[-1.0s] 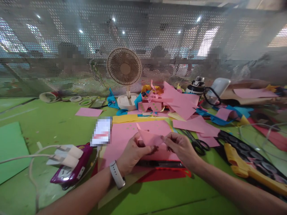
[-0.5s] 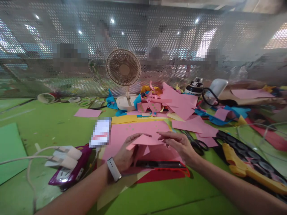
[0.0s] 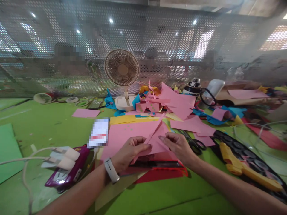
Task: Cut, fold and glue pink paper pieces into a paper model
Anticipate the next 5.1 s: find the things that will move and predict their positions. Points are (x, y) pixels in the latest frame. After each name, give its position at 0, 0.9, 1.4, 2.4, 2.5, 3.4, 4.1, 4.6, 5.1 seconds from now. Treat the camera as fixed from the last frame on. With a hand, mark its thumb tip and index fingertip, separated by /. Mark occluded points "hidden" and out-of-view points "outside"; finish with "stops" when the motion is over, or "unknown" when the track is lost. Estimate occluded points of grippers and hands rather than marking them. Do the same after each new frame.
folded pink paper piece: (155, 141) (152, 134) (152, 135) (142, 118) (141, 116) (146, 120) (147, 120) (145, 122) (145, 123)
black-handled scissors: (192, 143) (189, 138) (189, 139) (173, 144) (169, 144) (163, 147) stops
left hand: (152, 145)/(150, 145) (145, 134)/(145, 132) (144, 135)/(146, 133) (134, 123)/(134, 122) (132, 122)/(133, 121) (137, 126)/(138, 126) stops
right hand: (161, 137)/(171, 146) (194, 139)/(194, 137) (198, 145)/(198, 142) (172, 149)/(177, 154) (168, 149)/(173, 155) (162, 152)/(169, 158) (162, 150)/(169, 157) (163, 148)/(169, 158) (162, 151)/(170, 158)

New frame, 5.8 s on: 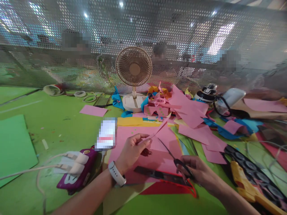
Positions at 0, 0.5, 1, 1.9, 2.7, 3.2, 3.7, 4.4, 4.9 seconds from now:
folded pink paper piece: (159, 133) (160, 137) (160, 137) (160, 137) (160, 137) (160, 138) (157, 143) (157, 145) (159, 156)
black-handled scissors: (176, 161) (175, 161) (175, 161) (175, 161) (174, 161) (175, 162) (193, 157) (202, 158) (202, 158)
red and black utility knife: (164, 176) (164, 176) (164, 176) (164, 176) (164, 176) (164, 176) (164, 176) (164, 177) (161, 193)
left hand: (152, 140)/(151, 138) (154, 142)/(153, 139) (154, 142)/(153, 139) (153, 142)/(153, 140) (153, 142)/(152, 139) (153, 142)/(153, 140) (151, 142)/(150, 140) (150, 143)/(150, 142) (153, 151)/(153, 150)
right hand: (175, 164)/(180, 173) (174, 164)/(179, 173) (174, 164)/(178, 173) (174, 163)/(179, 173) (174, 165)/(179, 174) (174, 166)/(180, 175) (194, 161)/(196, 164) (179, 193)/(176, 176) (175, 168)/(167, 159)

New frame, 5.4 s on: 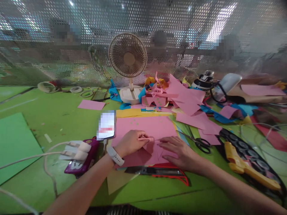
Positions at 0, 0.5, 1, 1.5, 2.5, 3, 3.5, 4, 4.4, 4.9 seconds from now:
folded pink paper piece: (155, 147) (157, 144) (157, 148) (157, 147) (158, 148) (160, 147) (160, 148) stops
left hand: (153, 140)/(152, 141) (154, 139)/(153, 141) (153, 144)/(157, 141) (150, 143)/(156, 139) (149, 154)/(154, 153) (153, 157)/(157, 154) (160, 158)/(157, 156) (163, 160)/(160, 154) (165, 163)/(159, 155) (166, 165)/(157, 157)
right hand: (166, 157)/(158, 146) (168, 146)/(164, 146) (164, 145)/(163, 147) (164, 145)/(163, 146) (163, 142)/(164, 145) (163, 142)/(164, 145) (162, 143)/(165, 140) (161, 143)/(165, 139) (164, 144)/(165, 140) (166, 146)/(165, 140)

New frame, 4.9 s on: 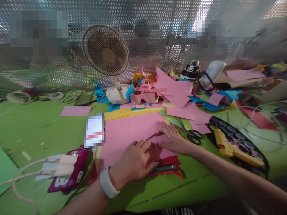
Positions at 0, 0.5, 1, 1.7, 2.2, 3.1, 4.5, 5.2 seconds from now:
folded pink paper piece: (155, 146) (154, 145) (150, 146) (148, 146) (151, 147) (152, 145) (155, 144) (156, 144)
left hand: (159, 165)/(151, 157) (156, 163)/(150, 158) (137, 147)/(147, 141) (142, 145)/(146, 145) (142, 150)/(149, 145) (148, 152)/(153, 148) (152, 159)/(154, 144) (152, 156)/(154, 147)
right hand: (159, 143)/(158, 137) (162, 144)/(157, 139) (162, 147)/(158, 140) (154, 149)/(154, 150) (151, 146)/(152, 139) (156, 139)/(154, 136) (162, 144)/(156, 143) (162, 143)/(157, 143)

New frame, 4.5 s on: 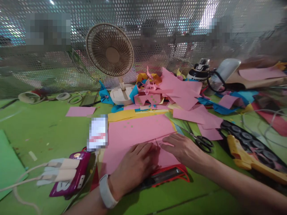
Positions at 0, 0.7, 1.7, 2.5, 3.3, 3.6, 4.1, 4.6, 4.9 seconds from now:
folded pink paper piece: (161, 150) (161, 150) (161, 150) (159, 151) (159, 151) (158, 151) (157, 150) (154, 150) (153, 151)
left hand: (157, 166)/(159, 149) (156, 163)/(160, 153) (156, 160)/(160, 148) (157, 163)/(158, 151) (157, 165)/(158, 151) (155, 167)/(157, 152) (159, 149)/(151, 160) (158, 151)/(147, 160) (152, 154)/(141, 166)
right hand: (168, 150)/(161, 148) (168, 149)/(162, 148) (169, 149)/(160, 147) (162, 146)/(166, 149) (161, 148)/(164, 151) stops

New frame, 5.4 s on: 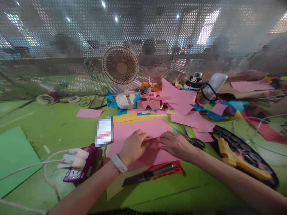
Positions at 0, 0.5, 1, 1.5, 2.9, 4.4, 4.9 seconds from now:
folded pink paper piece: (153, 144) (156, 139) (158, 137) (159, 138) (159, 139) (159, 136) (159, 136)
left hand: (151, 142)/(152, 140) (154, 143)/(156, 141) (153, 145)/(158, 141) (155, 150)/(161, 139) (150, 152)/(159, 140) (158, 152)/(161, 140) (157, 151)/(160, 142)
right hand: (161, 147)/(159, 144) (165, 144)/(160, 142) (164, 143)/(160, 140) (165, 142)/(159, 141) (162, 138)/(161, 139) (165, 138)/(163, 137) (163, 139)/(161, 136)

